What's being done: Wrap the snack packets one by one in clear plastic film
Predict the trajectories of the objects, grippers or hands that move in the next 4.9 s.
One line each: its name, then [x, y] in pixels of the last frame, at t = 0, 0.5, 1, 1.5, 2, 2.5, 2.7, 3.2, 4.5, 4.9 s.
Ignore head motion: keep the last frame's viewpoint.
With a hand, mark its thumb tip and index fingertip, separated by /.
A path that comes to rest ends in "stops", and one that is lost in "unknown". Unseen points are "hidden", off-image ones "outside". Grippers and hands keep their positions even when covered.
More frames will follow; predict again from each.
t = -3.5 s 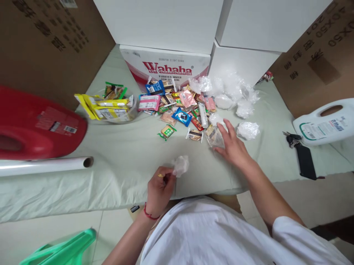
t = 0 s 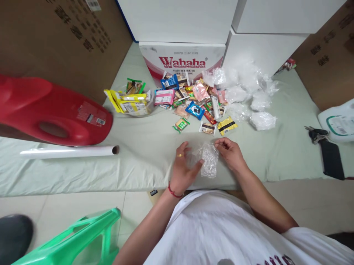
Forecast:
clear plastic film sheet: [206, 158] [202, 154] [197, 156] [196, 156] [202, 144] [202, 144] [202, 145] [206, 146] [187, 162] [184, 164]
left hand: [200, 160]/[188, 144] [187, 144]/[186, 149] [182, 146]/[185, 156] [179, 146]/[183, 155] [177, 126]/[181, 133] [180, 135]/[185, 132] [182, 137]/[187, 134] [187, 142]/[190, 137] [163, 208]/[170, 211] [156, 180]/[160, 173]
right hand: [214, 145]/[215, 145] [221, 145]/[222, 145] [205, 158]/[206, 158] [205, 142]/[207, 143] [239, 150]/[241, 153] [197, 115]/[203, 126] [187, 126]/[195, 133] [187, 127]/[195, 135] [189, 132]/[190, 134] [185, 131]/[186, 134]

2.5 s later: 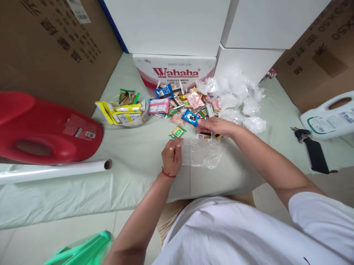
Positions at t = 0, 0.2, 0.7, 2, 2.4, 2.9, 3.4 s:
clear plastic film sheet: [201, 152] [201, 152] [206, 153] [188, 171] [184, 173] [196, 162] [188, 168]
left hand: [179, 144]/[183, 141] [181, 146]/[186, 142] [186, 151]/[188, 145] [167, 224]/[175, 227] [157, 194]/[159, 186] [188, 164]/[173, 150] [165, 164]/[165, 160]
right hand: [195, 123]/[201, 133] [186, 134]/[194, 141] [186, 136]/[194, 143] [186, 140]/[188, 141] [183, 140]/[184, 142] [179, 139]/[183, 142] [177, 143]/[180, 145]

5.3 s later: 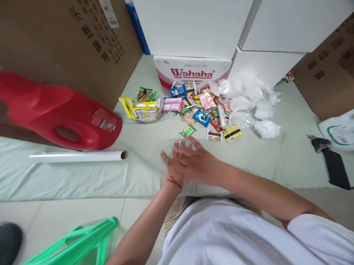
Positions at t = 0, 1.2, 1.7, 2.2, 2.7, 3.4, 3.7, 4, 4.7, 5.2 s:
clear plastic film sheet: [191, 166] [202, 163] [202, 161] [190, 165] stops
pink and white snack packet: [172, 105] [172, 105] [172, 105] [172, 105] [172, 105] [172, 105] [167, 104] [185, 118] [192, 170] [192, 170]
blue cookie packet: [202, 118] [202, 118] [202, 118] [202, 118] [200, 118] [205, 125] stops
left hand: [192, 156]/[192, 144] [192, 155]/[188, 142] [192, 155]/[188, 142] [183, 158]/[181, 146] unknown
right hand: [183, 165]/[173, 170] [224, 152]/[224, 154] [222, 145]/[223, 145] [229, 143]/[230, 146] [201, 126]/[204, 116] [196, 118]/[198, 113] [168, 111]/[171, 102] [183, 126]/[189, 113] [193, 153]/[192, 139] [194, 108]/[194, 101]

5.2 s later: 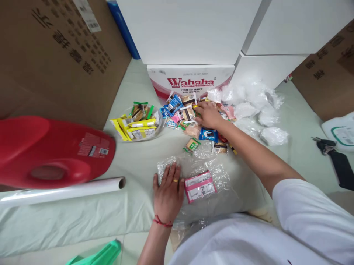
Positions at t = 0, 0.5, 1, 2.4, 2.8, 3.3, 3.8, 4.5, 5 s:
pink and white snack packet: [200, 187] [200, 187] [200, 187] [200, 187] [195, 190] [201, 189] [236, 171] [206, 185] [214, 186]
pink and white snack packet: [176, 118] [176, 118] [176, 118] [201, 189] [195, 186] [202, 185] [239, 168] [207, 181] [213, 181]
blue snack packet with white label: [174, 103] [170, 111] [165, 114] stops
right hand: [196, 119]/[195, 110] [176, 119]/[176, 122] [177, 109]/[181, 112] [197, 186]/[194, 189] [203, 196]/[193, 176] [208, 193]/[199, 175] [237, 179]/[235, 160] [207, 193]/[202, 170] [255, 217]/[245, 205]

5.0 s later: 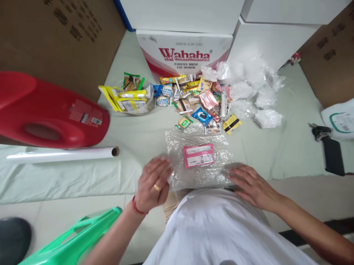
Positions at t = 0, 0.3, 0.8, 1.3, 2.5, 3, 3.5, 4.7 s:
clear plastic film sheet: [199, 160] [200, 160] [200, 155] [199, 153] [204, 150] stops
left hand: [167, 179]/[176, 169] [173, 188]/[185, 187] [172, 160]/[175, 162] [175, 157]/[174, 159] [175, 129]/[170, 138] [185, 140]/[177, 144] [182, 134]/[168, 144] [185, 132]/[184, 123]
right hand: [236, 189]/[227, 178] [231, 182]/[223, 180] [227, 143]/[225, 146] [218, 158]/[209, 152] [191, 168]/[182, 159] [193, 169]/[182, 158] [191, 167]/[183, 156] [191, 166]/[183, 156]

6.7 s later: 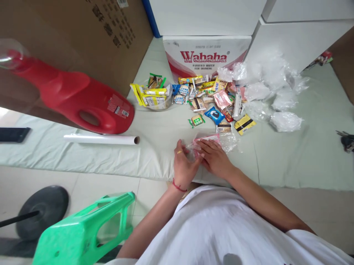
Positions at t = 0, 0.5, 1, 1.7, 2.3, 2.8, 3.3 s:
left hand: [198, 154]/[182, 142] [184, 149]/[180, 154] [193, 153]/[188, 152] [189, 150]/[183, 145] [179, 141]/[176, 147] [175, 139]/[177, 138] [176, 133]/[175, 136]

